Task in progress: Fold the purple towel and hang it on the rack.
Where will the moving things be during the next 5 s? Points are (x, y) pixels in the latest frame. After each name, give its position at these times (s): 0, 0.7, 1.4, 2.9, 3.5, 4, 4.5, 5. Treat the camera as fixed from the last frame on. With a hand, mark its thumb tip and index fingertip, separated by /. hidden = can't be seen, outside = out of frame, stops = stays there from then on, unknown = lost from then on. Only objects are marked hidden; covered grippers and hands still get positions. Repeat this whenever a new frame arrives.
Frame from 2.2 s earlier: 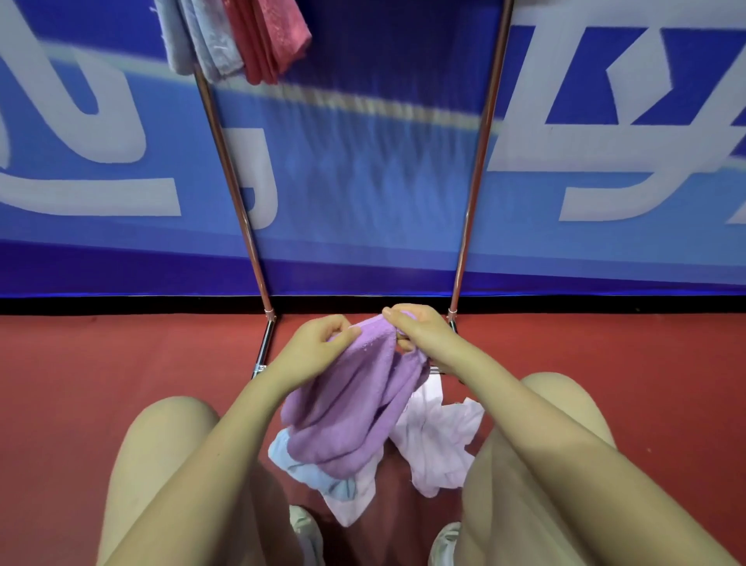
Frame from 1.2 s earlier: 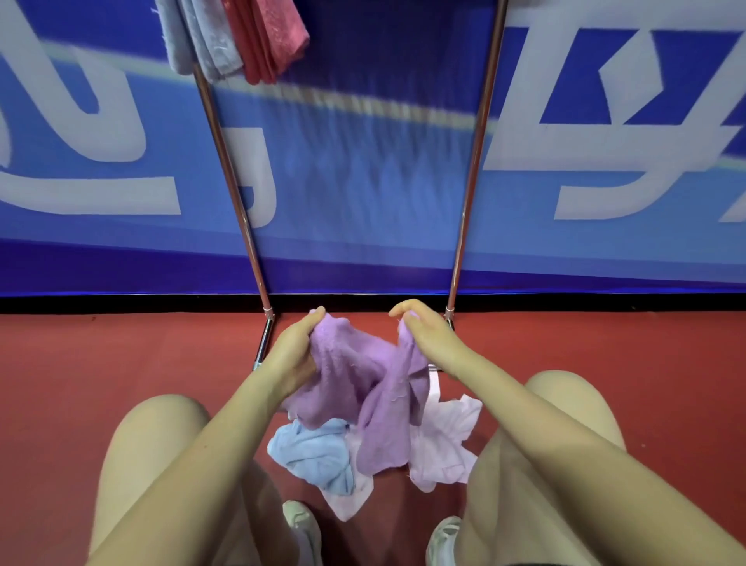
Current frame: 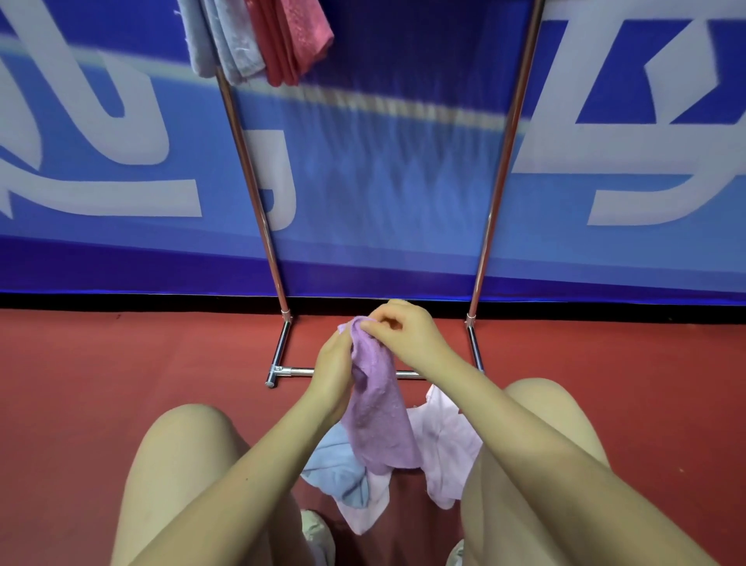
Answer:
purple towel: (377, 397) (392, 386) (381, 399) (391, 390) (341, 386) (347, 398) (379, 361) (382, 393)
left hand: (362, 325)/(378, 333) (348, 318)/(366, 320) (359, 320)/(375, 327) (381, 320)/(396, 326) (325, 297)/(322, 318) (269, 281)/(271, 299) (275, 292)/(289, 297) (262, 313)/(274, 319)
right hand: (365, 327)/(367, 332) (396, 290)/(394, 305) (375, 308)/(364, 323) (386, 299)/(372, 309) (366, 410)/(389, 407) (420, 407)/(452, 405) (485, 345)/(490, 317) (492, 346)/(490, 344)

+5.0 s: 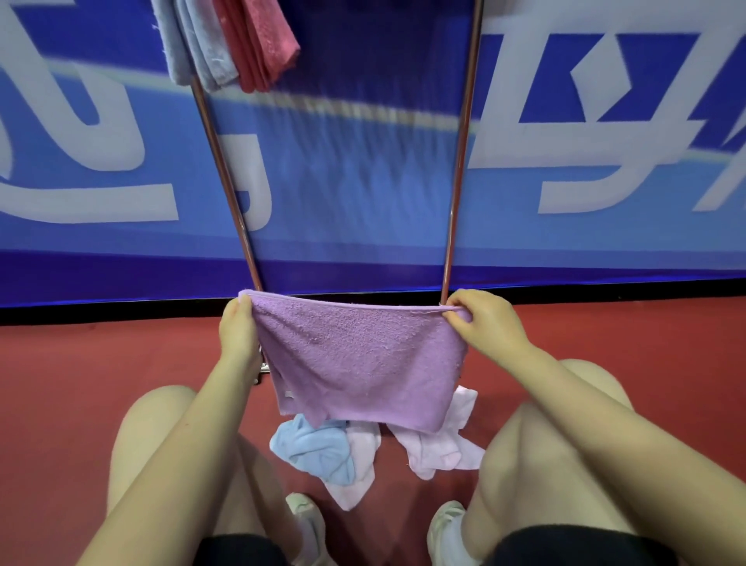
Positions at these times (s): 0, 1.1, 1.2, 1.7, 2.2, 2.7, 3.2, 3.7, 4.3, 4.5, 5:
purple towel: (359, 359) (340, 343) (345, 353) (373, 361) (356, 336) (348, 338) (360, 357) (362, 355) (358, 352) (350, 342) (366, 340)
left hand: (246, 297)/(258, 301) (223, 286)/(237, 294) (235, 288)/(247, 306) (292, 307)/(300, 311) (319, 295)/(328, 300) (311, 284)/(319, 290) (338, 287)/(361, 291) (351, 291)/(367, 297) (325, 282)/(338, 291) (323, 276)/(333, 289) (331, 280)/(345, 282)
right hand: (452, 312)/(450, 310) (443, 299)/(438, 303) (446, 294)/(437, 293) (440, 312)/(430, 316) (389, 297)/(380, 291) (362, 291)/(365, 295) (355, 287)/(350, 283) (360, 283)/(364, 287) (360, 314)/(372, 311) (370, 323)/(383, 321) (403, 302)/(411, 298)

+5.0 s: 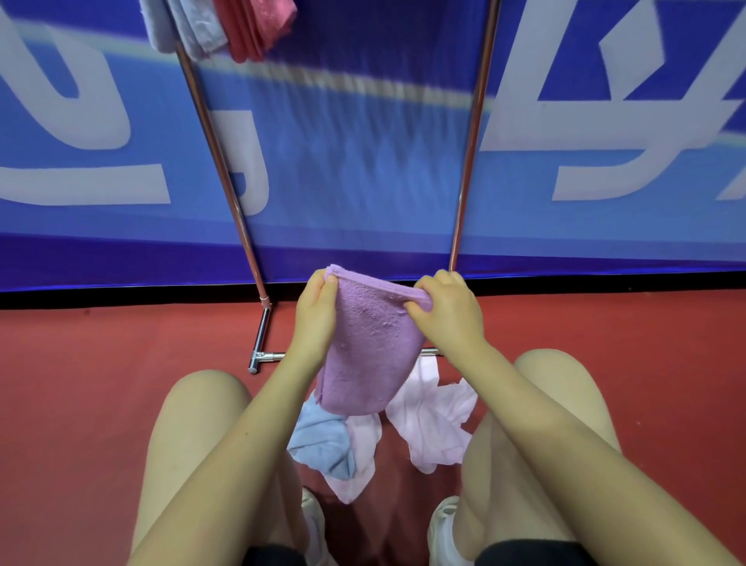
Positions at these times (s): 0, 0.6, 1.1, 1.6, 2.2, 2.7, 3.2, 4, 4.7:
purple towel: (368, 341) (367, 341) (389, 350) (369, 343) (357, 342) (383, 351) (371, 327) (394, 335) (385, 349)
left hand: (331, 275)/(347, 278) (319, 265)/(332, 277) (338, 285)/(357, 296) (344, 273)/(363, 273) (345, 279)/(365, 281) (368, 276)/(381, 276) (346, 260)/(363, 262) (304, 287)/(309, 285) (364, 290)/(373, 311)
right hand: (409, 300)/(418, 296) (409, 288)/(422, 292) (411, 282)/(430, 291) (377, 268)/(371, 253) (363, 279)/(367, 277) (377, 276)/(380, 271) (366, 303)/(366, 286) (390, 300)/(376, 298) (377, 311)/(379, 322)

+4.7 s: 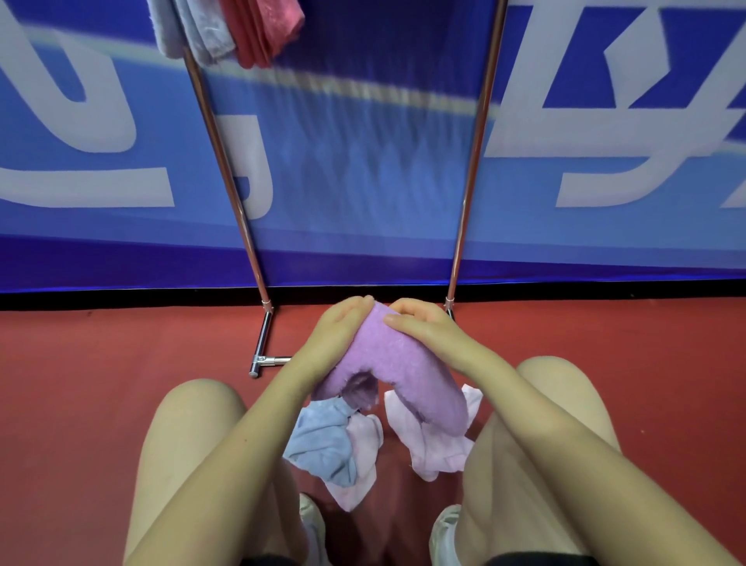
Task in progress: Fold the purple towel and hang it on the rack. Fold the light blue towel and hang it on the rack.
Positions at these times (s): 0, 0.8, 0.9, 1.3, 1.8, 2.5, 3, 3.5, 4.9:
purple towel: (390, 356) (398, 128) (405, 78) outside outside outside outside outside (308, 22)
left hand: (369, 297)/(378, 317) (369, 45)/(358, 88) outside/(350, 32) outside outside outside outside outside (326, 365)/(338, 374)
right hand: (383, 318)/(384, 328) (414, 76)/(418, 85) (414, 14)/(415, 41) outside outside outside outside outside (399, 382)/(392, 390)

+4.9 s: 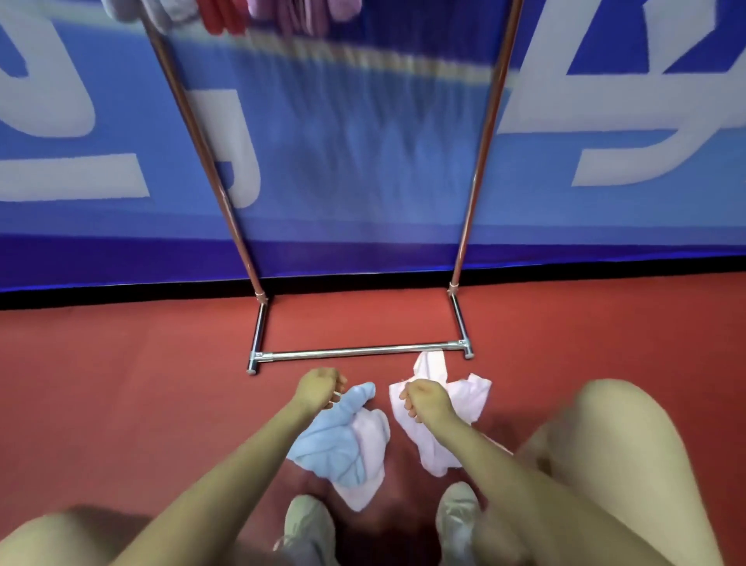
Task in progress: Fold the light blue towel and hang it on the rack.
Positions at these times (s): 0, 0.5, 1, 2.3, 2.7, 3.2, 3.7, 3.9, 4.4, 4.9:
light blue towel: (332, 441) (332, 441) (336, 428) (369, 424) (366, 398) (381, 384) (381, 413) (370, 406) (351, 388) (365, 408)
left hand: (332, 376)/(345, 387) (324, 397)/(324, 407) (342, 394)/(346, 401) (322, 363)/(335, 372) (357, 346)/(374, 358) (339, 310)/(383, 325) (346, 328)/(374, 335) (344, 330)/(353, 333) (334, 313)/(352, 315) (327, 329)/(348, 341)
right hand: (411, 391)/(404, 402) (376, 418)/(374, 421) (351, 407)/(350, 415) (420, 311)/(411, 311) (409, 304)/(404, 308) (399, 317)/(399, 325) (378, 353)/(384, 366) (366, 377)/(382, 394) (351, 343)/(347, 359) (373, 321)/(368, 328)

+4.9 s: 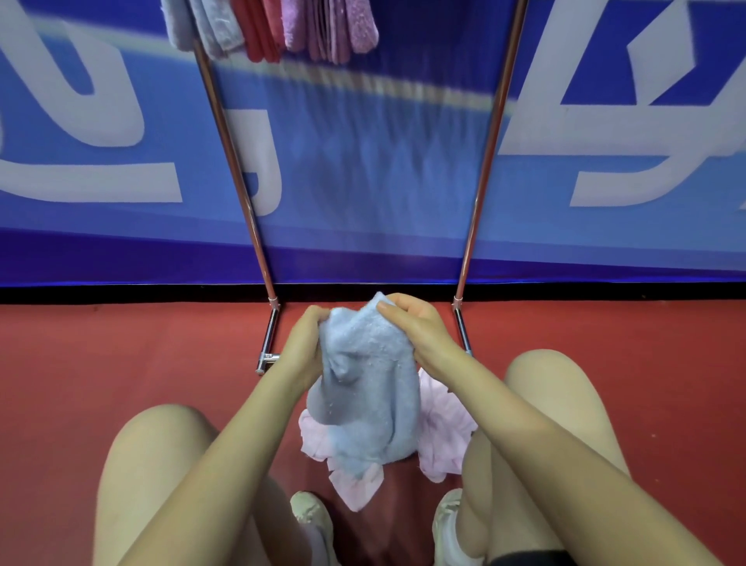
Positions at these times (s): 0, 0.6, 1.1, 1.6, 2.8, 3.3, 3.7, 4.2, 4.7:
light blue towel: (366, 383) (365, 380) (341, 388) (375, 376) (368, 366) (369, 370) (358, 356) (402, 401) (372, 369)
left hand: (335, 312)/(353, 323) (327, 290)/(344, 303) (247, 292)/(256, 294) (279, 289)/(289, 297) (306, 282)/(321, 294) (269, 281)/(287, 288) (288, 294)/(295, 302) (386, 333)/(397, 322) (340, 294)/(350, 309)
right hand: (376, 305)/(371, 312) (362, 343)/(371, 342) (409, 426)/(427, 424) (430, 331)/(423, 336) (390, 346)/(407, 364) (396, 355)/(424, 367) (412, 318)/(411, 336) (390, 329)/(385, 337) (401, 341)/(398, 342)

